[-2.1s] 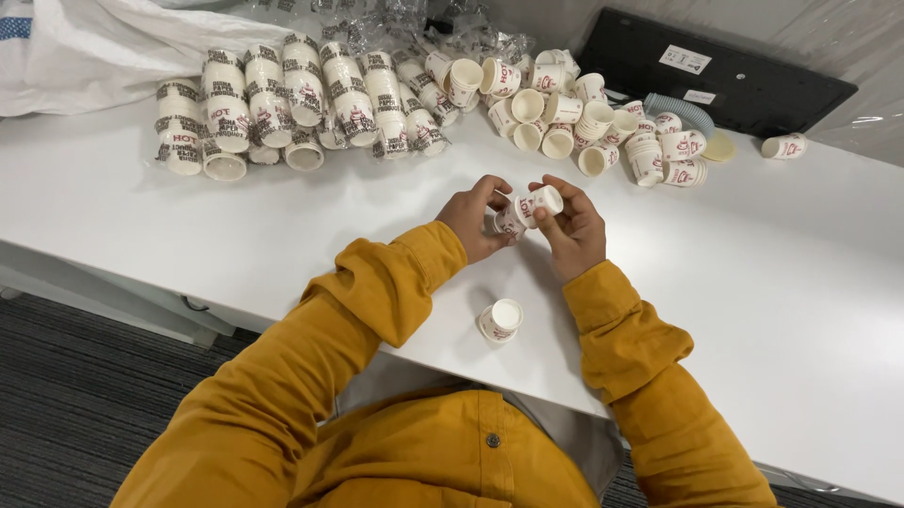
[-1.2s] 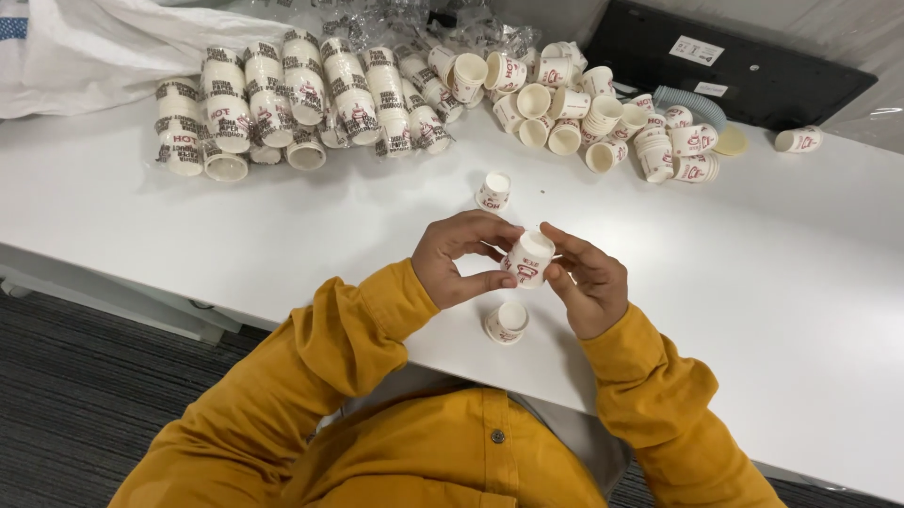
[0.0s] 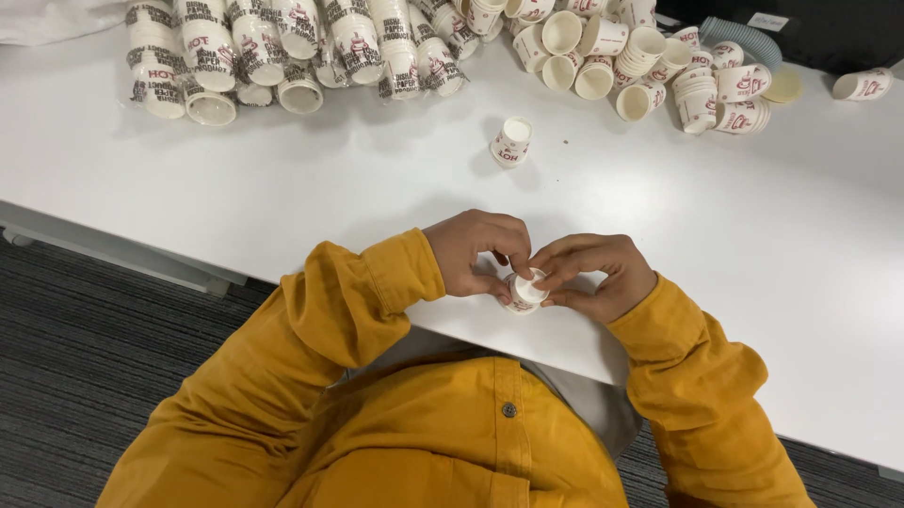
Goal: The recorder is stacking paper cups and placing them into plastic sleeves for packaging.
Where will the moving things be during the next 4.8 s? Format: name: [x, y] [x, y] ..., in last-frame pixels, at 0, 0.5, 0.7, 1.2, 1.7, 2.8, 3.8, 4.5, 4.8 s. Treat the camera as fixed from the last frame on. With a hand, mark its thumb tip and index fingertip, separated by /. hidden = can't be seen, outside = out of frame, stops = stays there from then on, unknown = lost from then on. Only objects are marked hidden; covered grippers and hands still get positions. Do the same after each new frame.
white paper cup with red print: [511, 141] [511, 141] [511, 141] [528, 166] [568, 150] [547, 270] [528, 296] [523, 290] [523, 290]
white paper cup with red print: hidden hidden hidden hidden [520, 168] [505, 152] [505, 152] [505, 152] [519, 173]
left hand: [505, 305]/[524, 279] [498, 205]/[505, 156] [523, 180]/[500, 103] [531, 200]/[523, 146] [519, 193]/[514, 149] [525, 281]/[555, 239] [501, 295]/[532, 286] [498, 182]/[489, 119] [500, 180]/[514, 160]
right hand: [546, 306]/[540, 284] [574, 228]/[576, 196] [548, 205]/[557, 165] [532, 179]/[542, 141] [568, 165]/[588, 131] [568, 286]/[573, 254] [545, 318]/[546, 294] [555, 227]/[554, 177] [534, 198]/[535, 154]

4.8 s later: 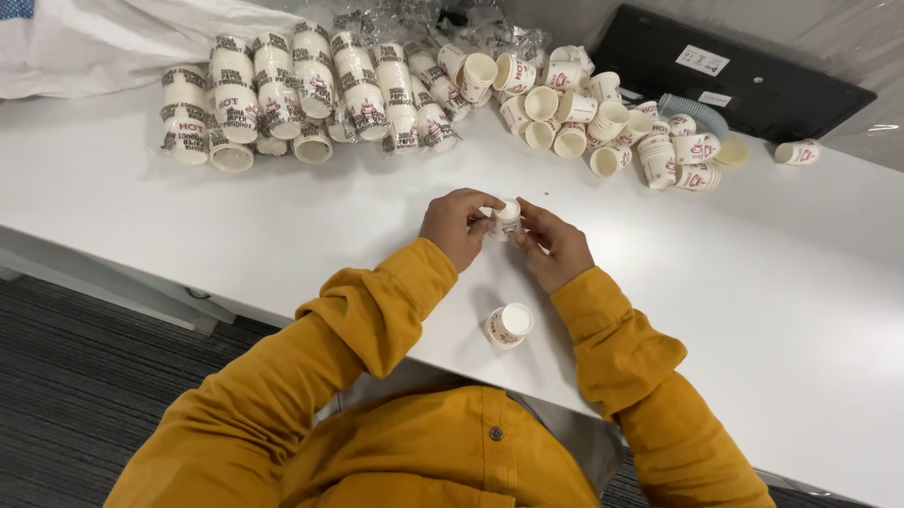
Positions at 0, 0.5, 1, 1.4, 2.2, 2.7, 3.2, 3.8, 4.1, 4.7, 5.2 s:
white paper cup with red print: [506, 217] [529, 294] [517, 325] [511, 327] [512, 318] stops
short stack of nested paper cups: [607, 121] [607, 121] [607, 121] [607, 121] [604, 116] [576, 142] [552, 167] [559, 177] [559, 199] [565, 182] [570, 181]
white paper cup with red print: hidden hidden hidden hidden hidden hidden hidden [528, 191] [516, 181] [501, 159] [522, 184]
white paper cup with red print: [609, 159] [609, 159] [609, 159] [609, 159] [594, 180] [587, 190] hidden hidden hidden hidden hidden
white paper cup with red print: [541, 103] [541, 103] [541, 103] [541, 103] [541, 103] [517, 121] [463, 150] stops
white paper cup with red print: [569, 143] [569, 143] [569, 143] [569, 143] [569, 143] [546, 135] [506, 142] stops
left hand: [488, 223]/[501, 206] [520, 307]/[532, 270] [504, 335]/[516, 301] [501, 344]/[506, 319] [536, 161]/[531, 101] [520, 173]/[516, 137] [535, 202]/[522, 157] [526, 205]/[525, 177] [515, 193]/[514, 166] [500, 172]/[490, 137] [511, 197]/[527, 149]
right hand: [519, 240]/[519, 201] [546, 315]/[554, 274] [529, 342]/[532, 309] [524, 347]/[525, 313] [581, 152]/[599, 92] [556, 178]/[566, 123] [565, 184]/[566, 182] [557, 196]/[554, 187] [558, 212]/[575, 182] [554, 204]/[583, 180] [573, 200]/[599, 167]

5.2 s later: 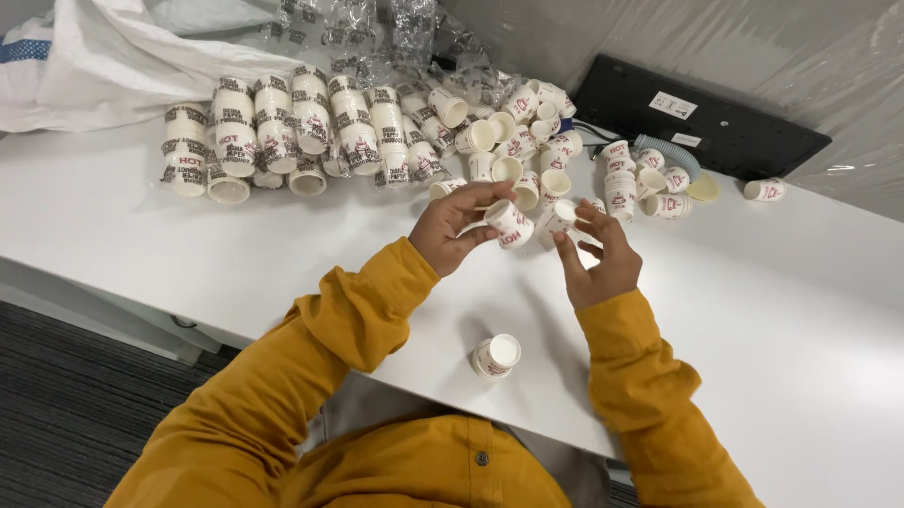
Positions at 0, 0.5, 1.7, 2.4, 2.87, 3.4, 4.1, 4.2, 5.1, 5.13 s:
short stack of nested paper cups: [557, 222] [557, 222] [557, 222] [526, 228] [513, 225] stops
white paper cup with red print: [508, 223] [526, 317] [505, 356] stops
white paper cup with red print: hidden hidden hidden [547, 217] [562, 218] [551, 223] [580, 258] [578, 277] [535, 335] [535, 335]
white paper cup with red print: hidden hidden hidden hidden hidden [530, 225] [454, 224] [454, 217] [432, 228] [432, 228]
left hand: [498, 235]/[513, 191] [504, 316]/[517, 293] [474, 325]/[511, 315] [533, 252]/[528, 210] [550, 252]/[542, 191] [536, 242]/[527, 208] [435, 216]/[426, 202] [431, 208]/[422, 198] [508, 349]/[542, 296] [509, 352]/[541, 296]
right hand: [557, 239]/[582, 209] [531, 340]/[548, 297] [553, 349]/[555, 314] [545, 223]/[554, 195] [566, 224]/[580, 201] [552, 231]/[568, 203] [587, 262]/[594, 229] [586, 283]/[597, 250] [546, 357]/[562, 320] [547, 357]/[562, 321]

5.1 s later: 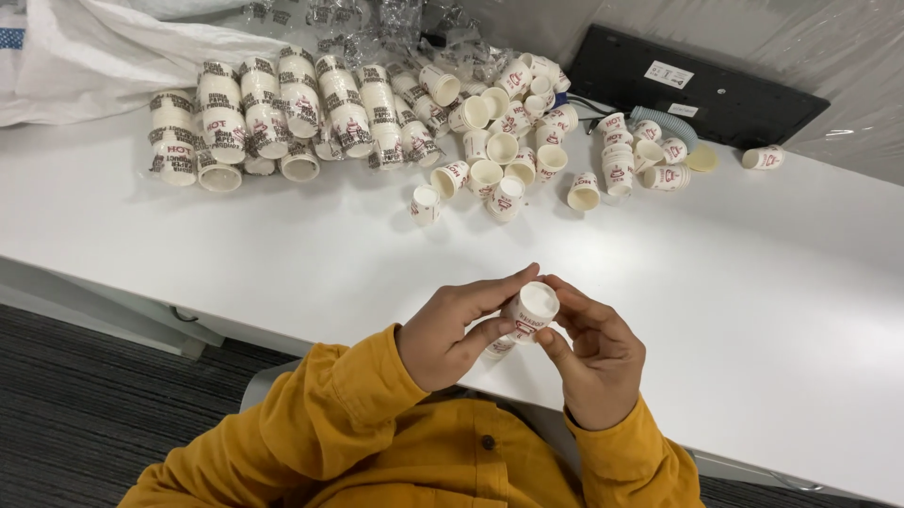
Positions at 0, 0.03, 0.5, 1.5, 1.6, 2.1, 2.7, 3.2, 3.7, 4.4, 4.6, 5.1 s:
white paper cup with red print: [531, 308] [531, 308] [519, 324] [498, 335] [498, 335] [498, 335] [498, 335] hidden hidden hidden hidden hidden
white paper cup with red print: [425, 203] [425, 203] [425, 203] [425, 203] [425, 199] [511, 279] [529, 307] [526, 315] [520, 321] [511, 335] stops
left hand: [505, 323]/[537, 268] [505, 326]/[536, 268] [489, 321]/[529, 298] [447, 216]/[426, 166] [445, 212]/[428, 167] [516, 309]/[504, 247] [505, 307]/[509, 264] [513, 334]/[530, 276] [507, 340]/[530, 283] [503, 348]/[515, 311] [494, 353]/[513, 310] [500, 225]/[492, 182]
right hand: [543, 329]/[559, 292] [544, 329]/[558, 293] [535, 339]/[543, 307] [548, 305]/[551, 262] [534, 299]/[533, 257] [518, 313]/[536, 268] [556, 334]/[560, 312] [550, 329]/[560, 306] [533, 339]/[541, 306] [519, 356]/[526, 322] [515, 358]/[525, 318] [512, 222]/[530, 182]

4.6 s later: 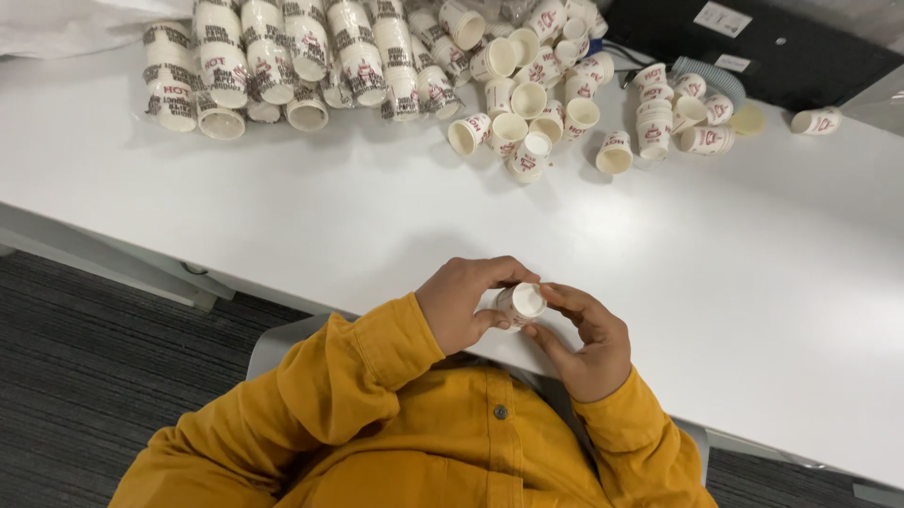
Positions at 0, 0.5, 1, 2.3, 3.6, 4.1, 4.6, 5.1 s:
short stack of nested paper cups: [528, 157] [531, 157] [525, 162] [525, 162] [525, 162] [516, 176] stops
white paper cup with red print: hidden hidden [549, 143] [544, 286] [524, 299] stops
white paper cup with red print: hidden hidden hidden hidden hidden [516, 174] [558, 156] [552, 178]
left hand: [511, 322]/[534, 277] [521, 186]/[516, 137] [529, 186]/[521, 140] [531, 307]/[547, 260] [497, 238]/[509, 185] [515, 188]/[519, 152] [524, 198]/[514, 145] [529, 190]/[537, 165]
right hand: [533, 327]/[545, 287] [535, 182]/[557, 139] [542, 158]/[560, 124] [561, 300]/[574, 276] [571, 257]/[589, 210] [516, 189]/[526, 156] [559, 157]/[571, 126] [563, 185]/[566, 158]

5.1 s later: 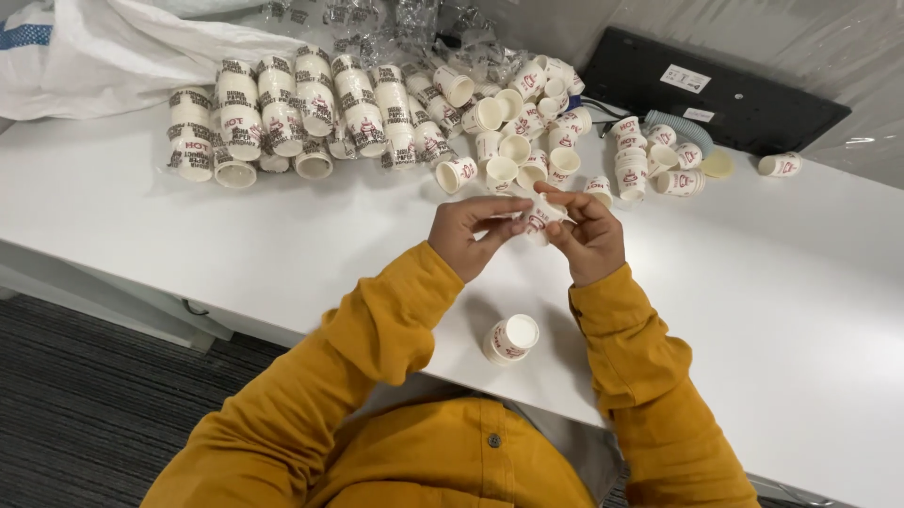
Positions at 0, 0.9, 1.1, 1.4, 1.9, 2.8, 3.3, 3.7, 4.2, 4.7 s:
white paper cup with red print: [542, 216] [529, 317] [528, 323] [521, 327] [512, 319] [517, 324] [517, 324] [517, 324] hidden hidden
white paper cup with red print: hidden hidden hidden hidden hidden [508, 205] [566, 207] [558, 283] [531, 312] [527, 313]
left hand: [520, 228]/[527, 205] [508, 326]/[527, 305] [511, 337]/[525, 313] [508, 337]/[512, 321] [489, 328]/[506, 302] [510, 228]/[503, 182] [511, 240]/[502, 186] [540, 303]/[553, 256] [510, 328]/[529, 302] [502, 323]/[518, 296]
right hand: [552, 223]/[554, 198] [535, 336]/[541, 303] [539, 339]/[539, 304] [530, 345]/[530, 315] [518, 343]/[531, 303] [507, 221]/[515, 195] [571, 222]/[584, 185] [570, 305]/[580, 259] [543, 331]/[547, 309] [538, 331]/[554, 301]

